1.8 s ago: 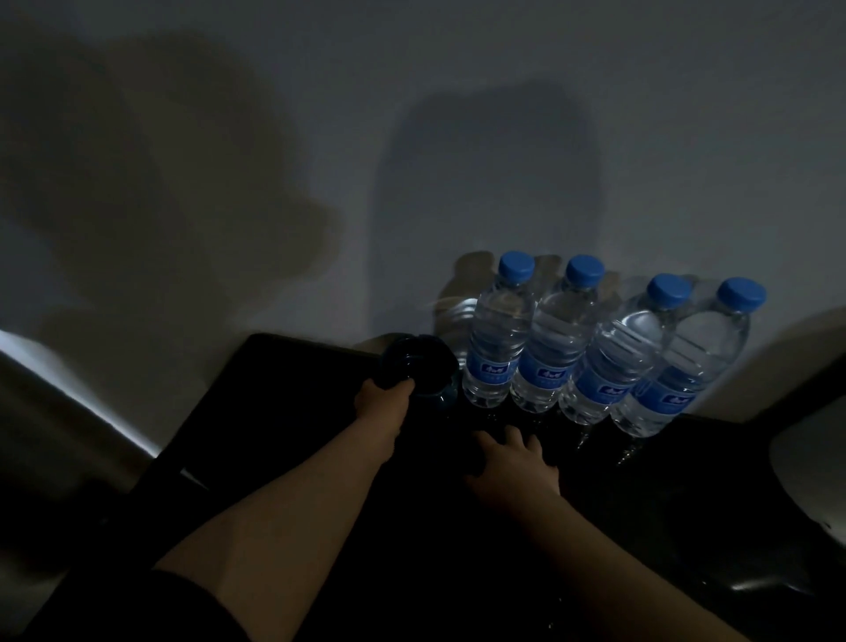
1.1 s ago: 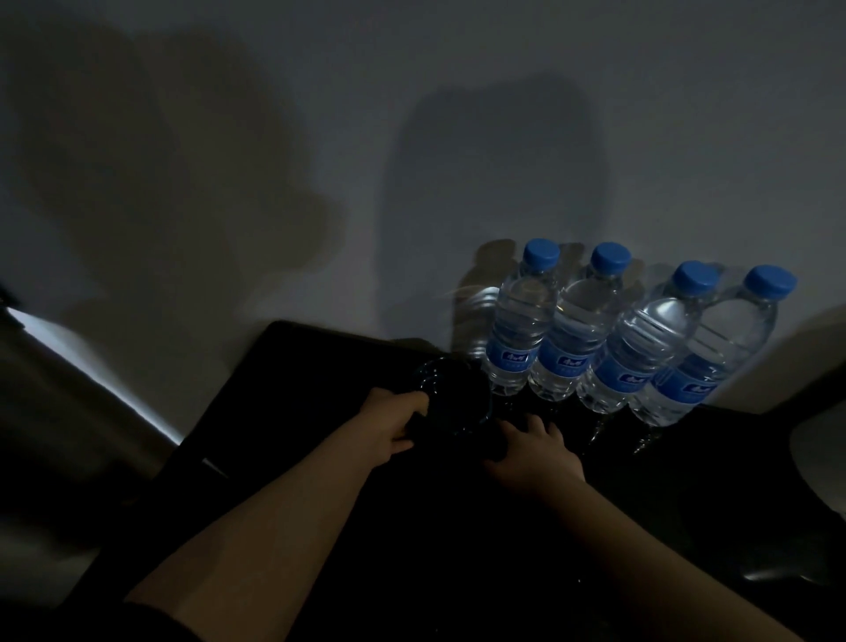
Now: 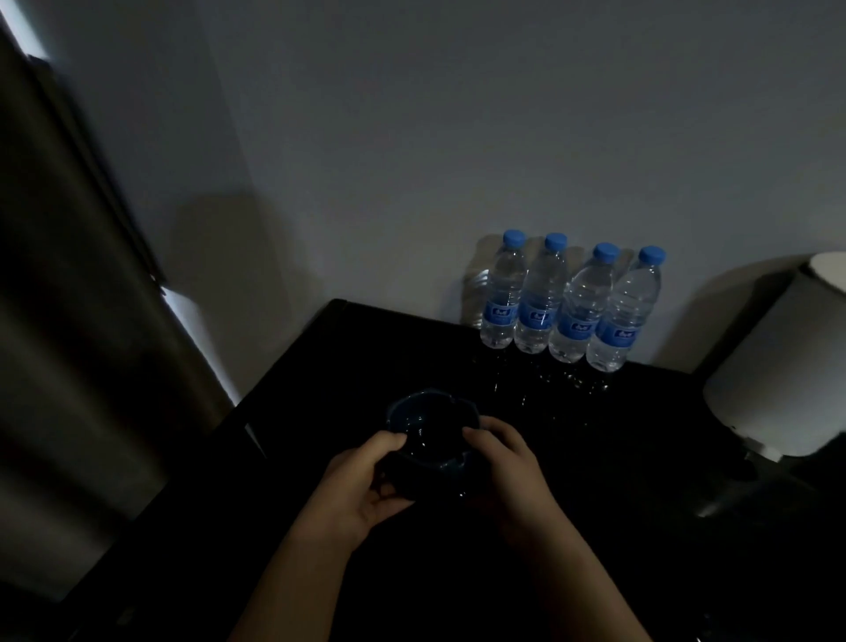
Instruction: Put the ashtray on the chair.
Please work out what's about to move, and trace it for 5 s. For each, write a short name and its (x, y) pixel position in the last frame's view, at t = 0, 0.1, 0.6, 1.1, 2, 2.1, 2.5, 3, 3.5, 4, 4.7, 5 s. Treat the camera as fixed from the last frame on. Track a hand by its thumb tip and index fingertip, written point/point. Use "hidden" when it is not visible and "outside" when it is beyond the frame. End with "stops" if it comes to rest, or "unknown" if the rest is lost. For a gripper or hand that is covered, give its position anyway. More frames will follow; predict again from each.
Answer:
dark teal ashtray: (434, 438) (435, 468) outside hidden hidden hidden hidden hidden hidden outside outside hidden
left hand: (413, 436)/(416, 441) (413, 466)/(415, 469) outside outside unknown
right hand: (459, 427)/(459, 417) (464, 456)/(463, 444) outside unknown

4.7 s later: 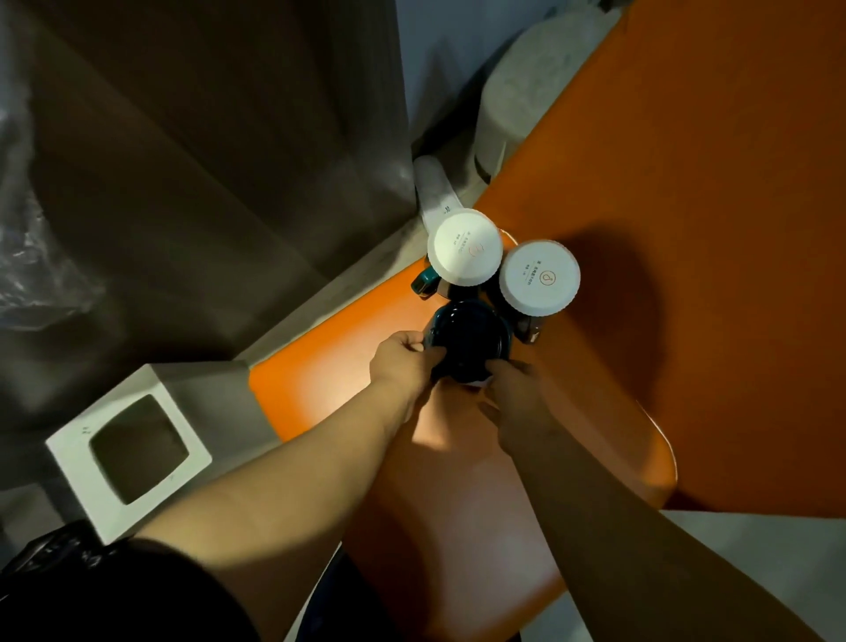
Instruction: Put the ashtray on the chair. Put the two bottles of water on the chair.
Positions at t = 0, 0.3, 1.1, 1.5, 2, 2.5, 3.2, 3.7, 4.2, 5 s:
left hand: (441, 352)/(433, 344) (405, 380)/(395, 382) outside unknown
right hand: (485, 365)/(496, 358) (456, 395)/(458, 393) outside unknown

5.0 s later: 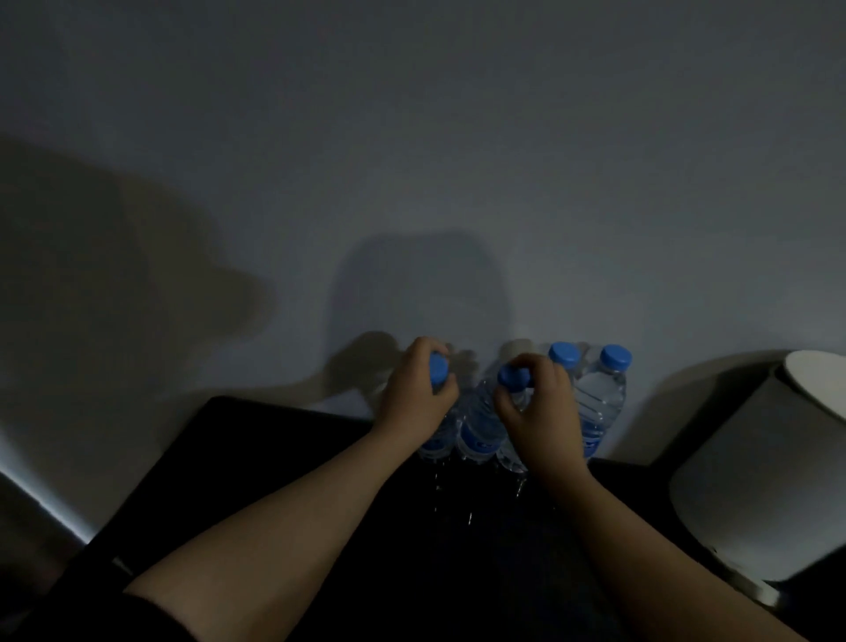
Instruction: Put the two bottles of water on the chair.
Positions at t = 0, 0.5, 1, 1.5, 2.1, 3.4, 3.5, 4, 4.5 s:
water bottle with blue cap: (438, 406) (420, 420) (407, 466) (396, 626) hidden hidden hidden hidden outside
water bottle with blue cap: (490, 416) (499, 430) (499, 490) outside hidden hidden hidden hidden hidden
left hand: (452, 374)/(444, 353) (445, 398)/(429, 378) (432, 475)/(415, 445) outside/(392, 620) unknown
right hand: (494, 385)/(509, 363) (487, 402)/(515, 396) (485, 486)/(520, 460) outside unknown

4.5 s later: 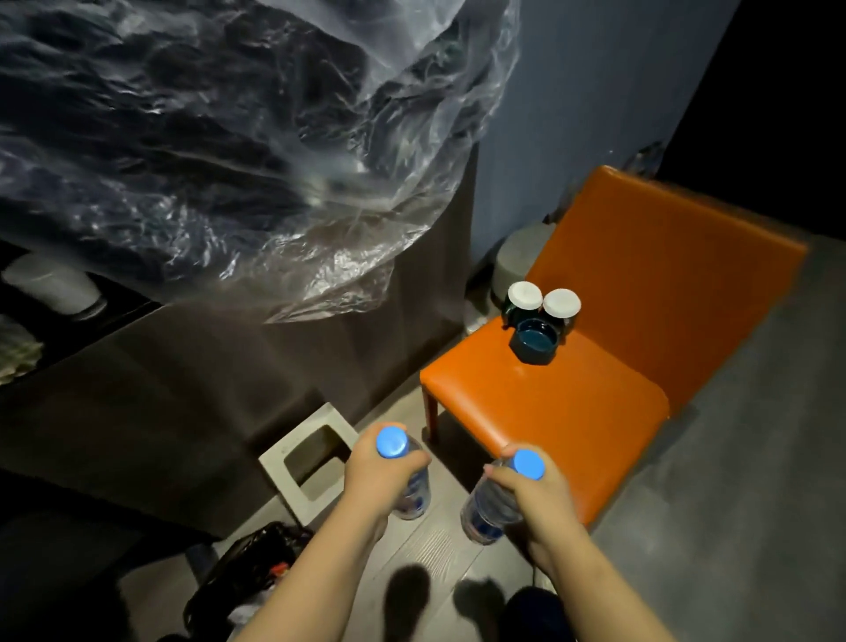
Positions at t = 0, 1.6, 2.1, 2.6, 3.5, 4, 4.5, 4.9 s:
water bottle with blue cap: (403, 474) hidden (545, 350) (554, 343) (610, 345) (616, 342) (613, 329) (613, 329)
water bottle with blue cap: (498, 499) hidden hidden (591, 309) stops

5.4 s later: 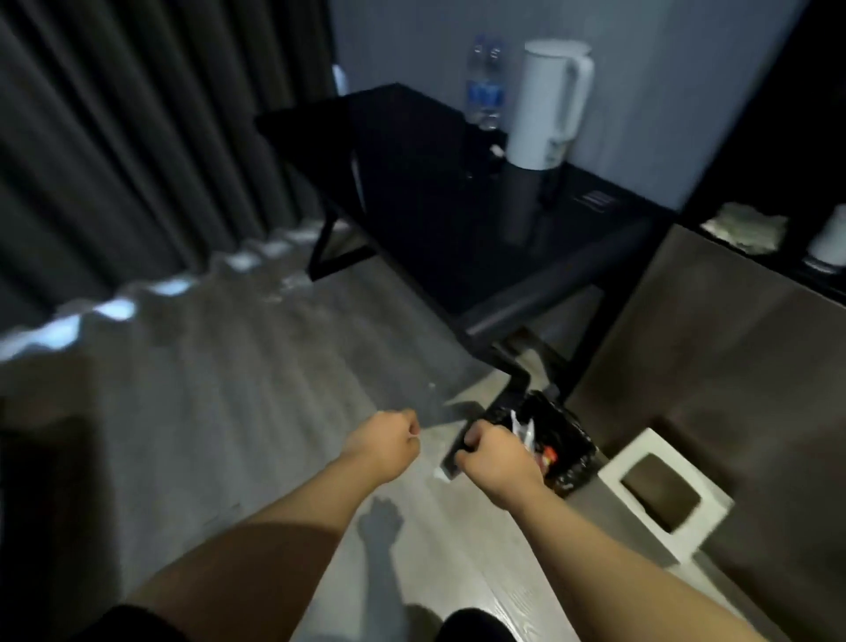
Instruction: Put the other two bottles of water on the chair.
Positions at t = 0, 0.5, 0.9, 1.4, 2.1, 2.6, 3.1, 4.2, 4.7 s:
water bottle with blue cap: (476, 82) (476, 82) (476, 82) (476, 82) (476, 82) (476, 82) (482, 83) (440, 93) (404, 81)
water bottle with blue cap: (492, 86) (492, 86) (492, 86) (492, 86) (492, 86) (492, 86) (493, 84) (457, 95) (423, 96)
left hand: (408, 428)/(414, 427) (315, 278)/(317, 283) (298, 188)/(299, 193) (291, 128)/(297, 130) (371, 89)/(377, 93) (440, 61)/(447, 63) (486, 47)/(495, 38) (438, 69)/(437, 58) (399, 56)/(397, 44)
right hand: (456, 450)/(462, 440) (344, 275)/(345, 274) (324, 189)/(327, 190) (308, 134)/(315, 135) (388, 95)/(390, 101) (453, 73)/(460, 77) (498, 47)/(507, 42) (452, 70)/(457, 64) (415, 69)/(421, 61)

